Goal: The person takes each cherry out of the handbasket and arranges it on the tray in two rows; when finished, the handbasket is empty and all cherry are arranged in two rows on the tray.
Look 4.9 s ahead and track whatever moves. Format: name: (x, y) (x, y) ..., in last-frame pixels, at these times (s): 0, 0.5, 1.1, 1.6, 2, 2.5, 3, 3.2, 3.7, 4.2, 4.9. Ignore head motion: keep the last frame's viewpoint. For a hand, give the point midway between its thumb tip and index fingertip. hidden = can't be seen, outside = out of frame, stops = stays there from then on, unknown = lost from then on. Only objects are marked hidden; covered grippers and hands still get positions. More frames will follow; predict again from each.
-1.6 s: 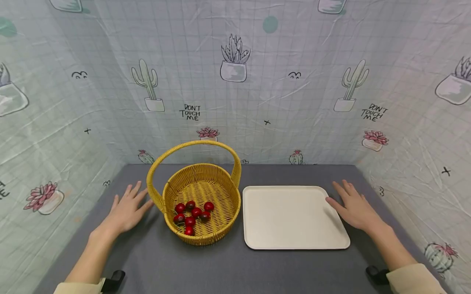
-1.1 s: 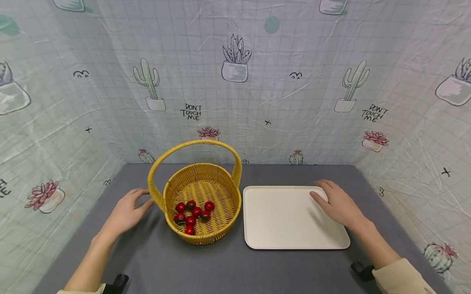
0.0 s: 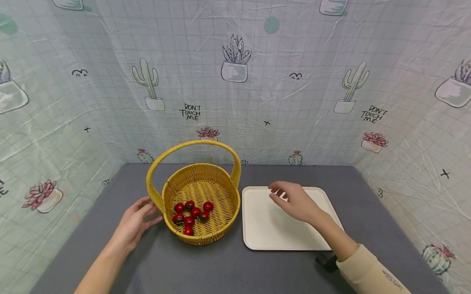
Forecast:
red cherry: (208, 207) (208, 207) (208, 207) (208, 207) (208, 207) (207, 207) (207, 201) (209, 199) (221, 196) (246, 186) (265, 192)
left hand: (153, 197) (155, 204) (160, 213) (162, 217) stops
right hand: (267, 193) (250, 194) (227, 201) (212, 201) (208, 204) (203, 209) (203, 204) (203, 202) (218, 197) (242, 188) (262, 194)

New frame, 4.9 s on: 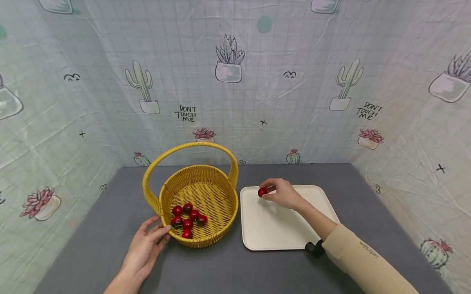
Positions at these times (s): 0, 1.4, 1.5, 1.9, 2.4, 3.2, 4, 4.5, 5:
red cherry: (263, 192) (253, 199) stops
red cherry: (202, 220) (202, 220) (202, 220) (202, 220) (202, 220) (202, 220) (199, 220) (202, 207) (219, 193)
right hand: (260, 193) (256, 194) (256, 192) (247, 194) (225, 199) (198, 221) (197, 223) (198, 209) (214, 194)

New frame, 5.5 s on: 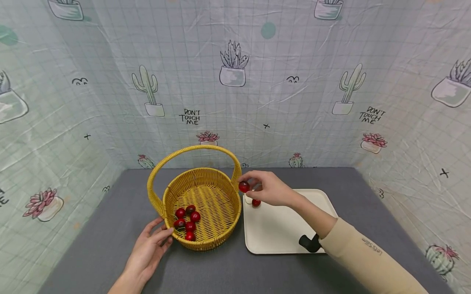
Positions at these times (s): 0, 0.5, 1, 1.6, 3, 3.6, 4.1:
red cherry: (244, 186) (257, 186) (264, 189) (274, 193) (274, 200) stops
right hand: (241, 189) (254, 187) (262, 190) (272, 193) (271, 201) (272, 198) (259, 195)

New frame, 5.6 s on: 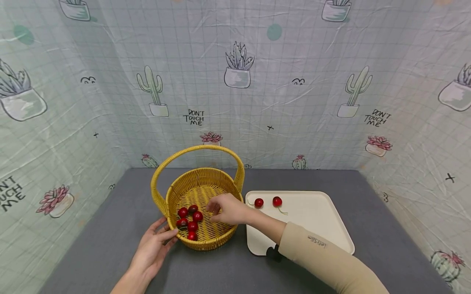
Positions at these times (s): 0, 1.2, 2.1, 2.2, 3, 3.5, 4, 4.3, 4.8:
red cherry: (198, 216) (198, 216) (207, 211) (210, 210) (235, 203) (258, 198) (277, 197) (286, 197) (293, 199)
right hand: (206, 217) (194, 218) (204, 213) (206, 212) (232, 205) (255, 201) (275, 199) (284, 199) (291, 200)

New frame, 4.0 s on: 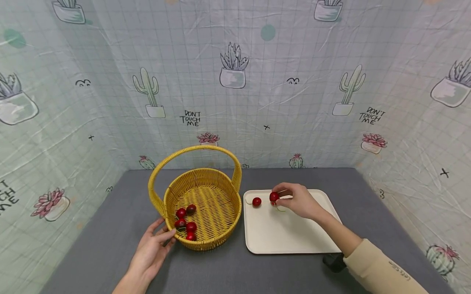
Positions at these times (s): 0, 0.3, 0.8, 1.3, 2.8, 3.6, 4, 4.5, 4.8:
red cherry: (274, 196) (283, 196) (290, 197) (291, 199) hidden (291, 198) stops
right hand: (273, 198) (282, 198) (289, 199) (290, 201) (252, 196) (204, 215) (193, 220) (188, 225) (187, 227)

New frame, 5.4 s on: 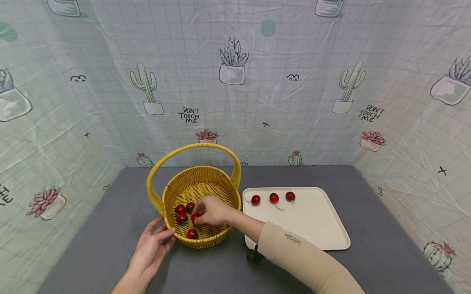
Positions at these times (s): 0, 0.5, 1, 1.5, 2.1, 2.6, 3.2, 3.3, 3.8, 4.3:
red cherry: (196, 218) (202, 215) (212, 213) (221, 208) (237, 202) (251, 200) (269, 199) (272, 199) (288, 196) (301, 192)
right hand: (192, 220) (198, 216) (206, 217) (216, 211) (232, 206) (247, 204) (267, 200) (270, 199) (285, 196) (299, 193)

